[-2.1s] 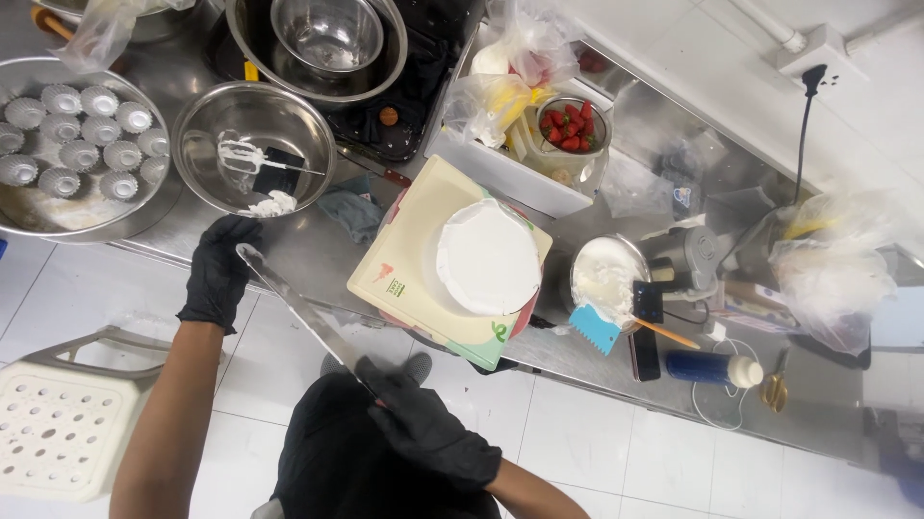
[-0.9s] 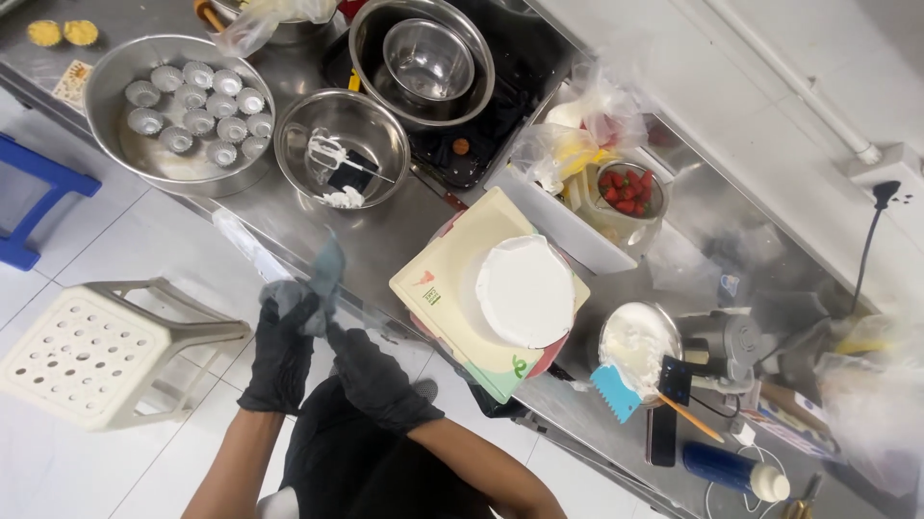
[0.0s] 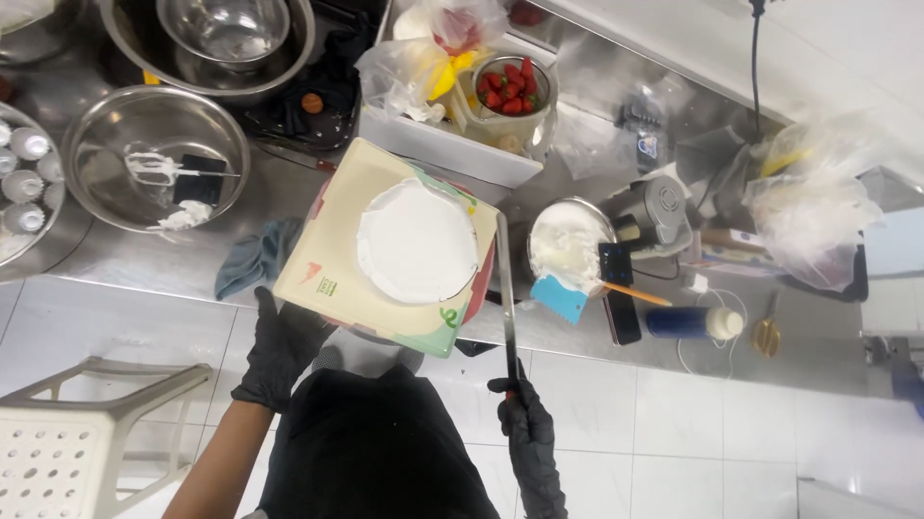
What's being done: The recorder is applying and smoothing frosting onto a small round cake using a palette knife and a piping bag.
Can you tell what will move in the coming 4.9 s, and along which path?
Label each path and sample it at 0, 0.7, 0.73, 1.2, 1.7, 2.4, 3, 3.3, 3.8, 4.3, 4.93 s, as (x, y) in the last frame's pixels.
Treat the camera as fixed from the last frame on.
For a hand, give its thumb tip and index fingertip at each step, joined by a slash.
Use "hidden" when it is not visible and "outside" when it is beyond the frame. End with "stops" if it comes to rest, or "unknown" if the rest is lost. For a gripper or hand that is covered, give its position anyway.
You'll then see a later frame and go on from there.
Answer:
palette knife with red handle: (508, 320) (497, 328) (497, 328) (483, 349) (500, 357) (383, 333) (244, 303) (420, 326) (495, 283) (459, 301) (458, 282)
blue-grey cloth: (256, 259) (256, 259) (256, 259) (256, 259) (256, 259) (256, 259) (256, 259) (273, 244) (255, 255) stops
small round frosted cake: (416, 242) (412, 240) (412, 240) (413, 240) (417, 241) (405, 233) (427, 228) (427, 228) (419, 223) (421, 227) (421, 231)
left hand: (261, 286)/(308, 279) (356, 337)/(335, 307) (358, 339)/(336, 306) (373, 345)/(344, 309) (378, 347)/(352, 305) (300, 311)/(333, 325) (179, 238)/(183, 226) (243, 270)/(256, 251) (287, 286)/(344, 287) (275, 285)/(327, 285) (297, 292)/(348, 295)
right hand: (514, 397)/(495, 385) (506, 391)/(487, 382) (506, 391)/(488, 381) (506, 412)/(495, 376) (515, 405)/(504, 377) (429, 412)/(423, 380) (284, 356)/(268, 311) (436, 410)/(434, 371) (505, 354)/(508, 328) (481, 360)/(475, 322) (484, 333)/(477, 326)

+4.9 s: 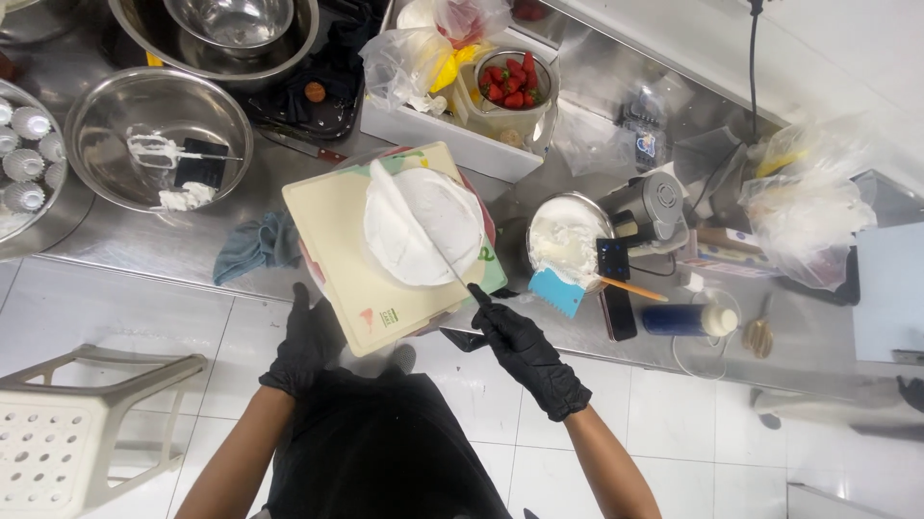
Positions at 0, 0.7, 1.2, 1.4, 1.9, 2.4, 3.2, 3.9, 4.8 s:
palette knife with red handle: (459, 277) (529, 284) (514, 274) (504, 314) (535, 375) (474, 284) (446, 311) (544, 292) (513, 371)
small round frosted cake: (423, 226) (399, 227) (396, 224) (403, 231) (418, 227) (419, 233) (407, 230) (398, 221) (397, 222)
left hand: (298, 285)/(349, 290) (357, 315)/(347, 287) (367, 313)/(372, 300) (364, 304)/(379, 293) (384, 319)/(381, 288) (343, 301)/(352, 284) (297, 291)/(344, 285) (274, 280)/(320, 279) (306, 273)/(335, 272)
right hand: (484, 328)/(477, 321) (509, 309)/(530, 289) (483, 308)/(514, 287) (474, 342)/(508, 321) (526, 421)/(536, 391) (489, 338)/(491, 317) (489, 352)/(486, 332) (527, 330)/(537, 308) (516, 419)/(518, 385)

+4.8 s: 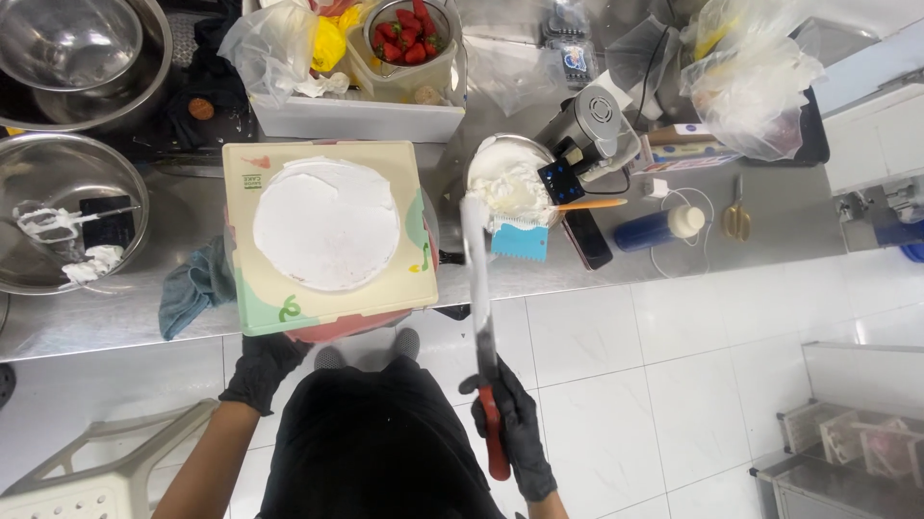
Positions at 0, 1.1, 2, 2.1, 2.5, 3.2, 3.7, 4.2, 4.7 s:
palette knife with red handle: (485, 339) (436, 321) (430, 346) (427, 321) (432, 345) (437, 341) (435, 348) (436, 345) (411, 314)
small round frosted cake: (326, 223) (327, 231) (327, 227) (329, 222) (337, 226) (340, 226) (339, 218) (342, 219) (338, 208)
square patterned cake board with turntable: (331, 236) (317, 242) (309, 237) (313, 235) (317, 238) (322, 250) (323, 244) (328, 245) (336, 245)
left hand: (260, 299)/(292, 289) (307, 341)/(309, 327) (342, 334)/(341, 324) (349, 334)/(353, 330) (374, 330)/(382, 329) (366, 372)/(375, 334) (302, 334)/(307, 317) (363, 347)/(369, 341) (413, 355)/(414, 317)
right hand: (498, 384)/(494, 350) (458, 343)/(438, 321) (449, 353)/(429, 335) (448, 342)/(429, 323) (448, 357)/(432, 340) (454, 348)/(436, 337) (457, 365)/(439, 342) (459, 366)/(445, 349) (438, 342)/(420, 334)

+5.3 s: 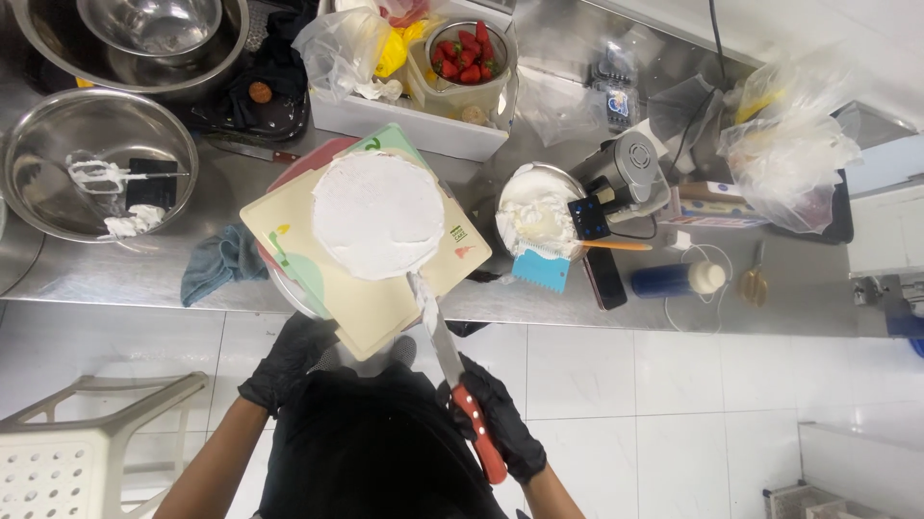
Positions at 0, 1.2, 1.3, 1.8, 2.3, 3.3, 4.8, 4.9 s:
palette knife with red handle: (445, 350) (446, 355) (443, 350) (425, 323) (409, 324) (563, 502) (354, 399) (322, 352)
blue-grey cloth: (222, 262) (222, 262) (222, 262) (222, 262) (222, 262) (222, 262) (232, 261) (195, 275)
small round frosted cake: (378, 215) (366, 210) (366, 206) (369, 207) (355, 212) (388, 211) (372, 203) (372, 203)
square patterned cake board with turntable: (367, 241) (370, 233) (370, 231) (369, 226) (356, 226) (382, 226) (367, 235) (367, 235)
left hand: (331, 322)/(338, 309) (363, 349)/(374, 329) (324, 341)/(333, 316) (354, 335)/(358, 319) (377, 328)/(388, 330) (339, 338)/(346, 327) (240, 268)/(232, 256) (217, 302)/(212, 284)
right hand: (467, 368)/(448, 352) (468, 372)/(450, 348) (467, 373)/(450, 353) (451, 350)/(433, 335) (431, 345)/(415, 331) outside (404, 437)/(391, 409) (367, 394)/(351, 396)

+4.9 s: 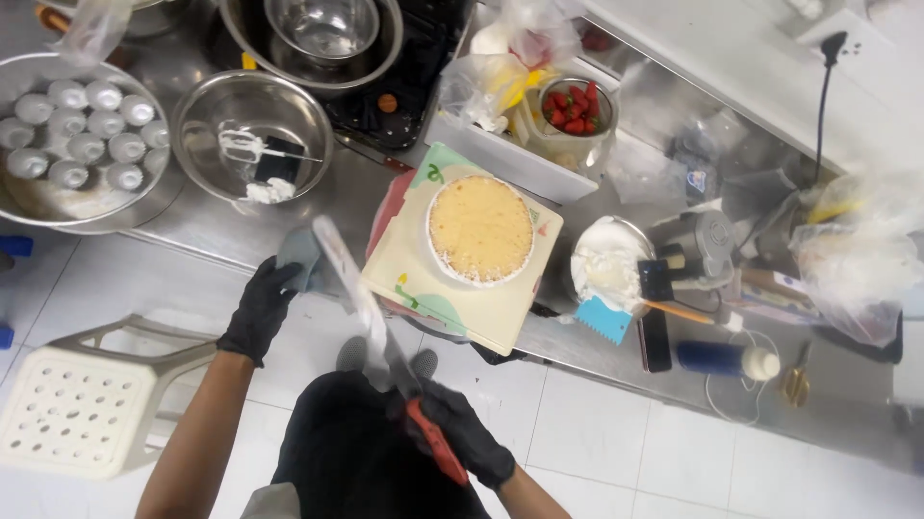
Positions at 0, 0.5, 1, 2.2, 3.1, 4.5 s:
palette knife with red handle: (390, 353) (255, 273) (322, 325) (453, 370) (630, 332) (554, 297)
blue-grey cloth: (299, 255) (282, 300) (261, 292) (310, 261) (337, 248) (337, 248)
small round frosted cake: (479, 229) (479, 229) (479, 229) (479, 229) (458, 236) (481, 242)
square patterned cake board with turntable: (462, 249) (462, 249) (462, 249) (462, 249) (444, 261) (458, 253)
left hand: (297, 282)/(295, 264) (286, 305)/(284, 278) (266, 284)/(259, 264) (302, 269)/(287, 251) (340, 307)/(363, 309) (331, 292)/(369, 283)
right hand: (424, 403)/(406, 401) (325, 356)/(309, 312) (381, 380)/(355, 341) (531, 436)/(516, 416) (642, 327)/(618, 317) (580, 345)/(592, 325)

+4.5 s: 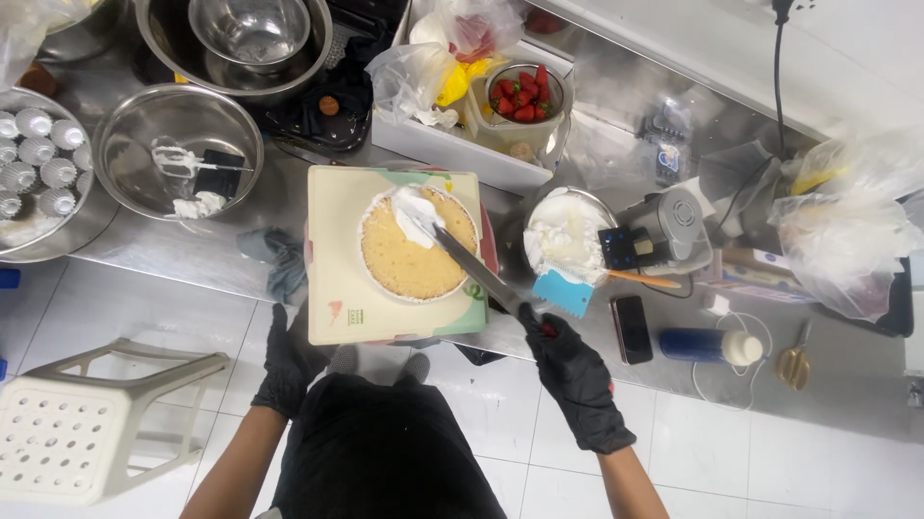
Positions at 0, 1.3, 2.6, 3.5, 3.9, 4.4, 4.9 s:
palette knife with red handle: (502, 294) (516, 295) (486, 309) (476, 272) (518, 283) (494, 311) (476, 339)
left hand: (276, 305)/(320, 291) (271, 298)/(319, 287) (283, 287)/(331, 281) (285, 282)/(323, 283) (279, 290)/(320, 282) (259, 280)/(297, 280) (284, 286)/(332, 285)
right hand: (531, 342)/(543, 320) (545, 349)/(553, 324) (528, 339)/(499, 311) (506, 320)/(499, 294) (549, 325)/(530, 294) (534, 356)/(531, 320) (510, 385)/(512, 351)

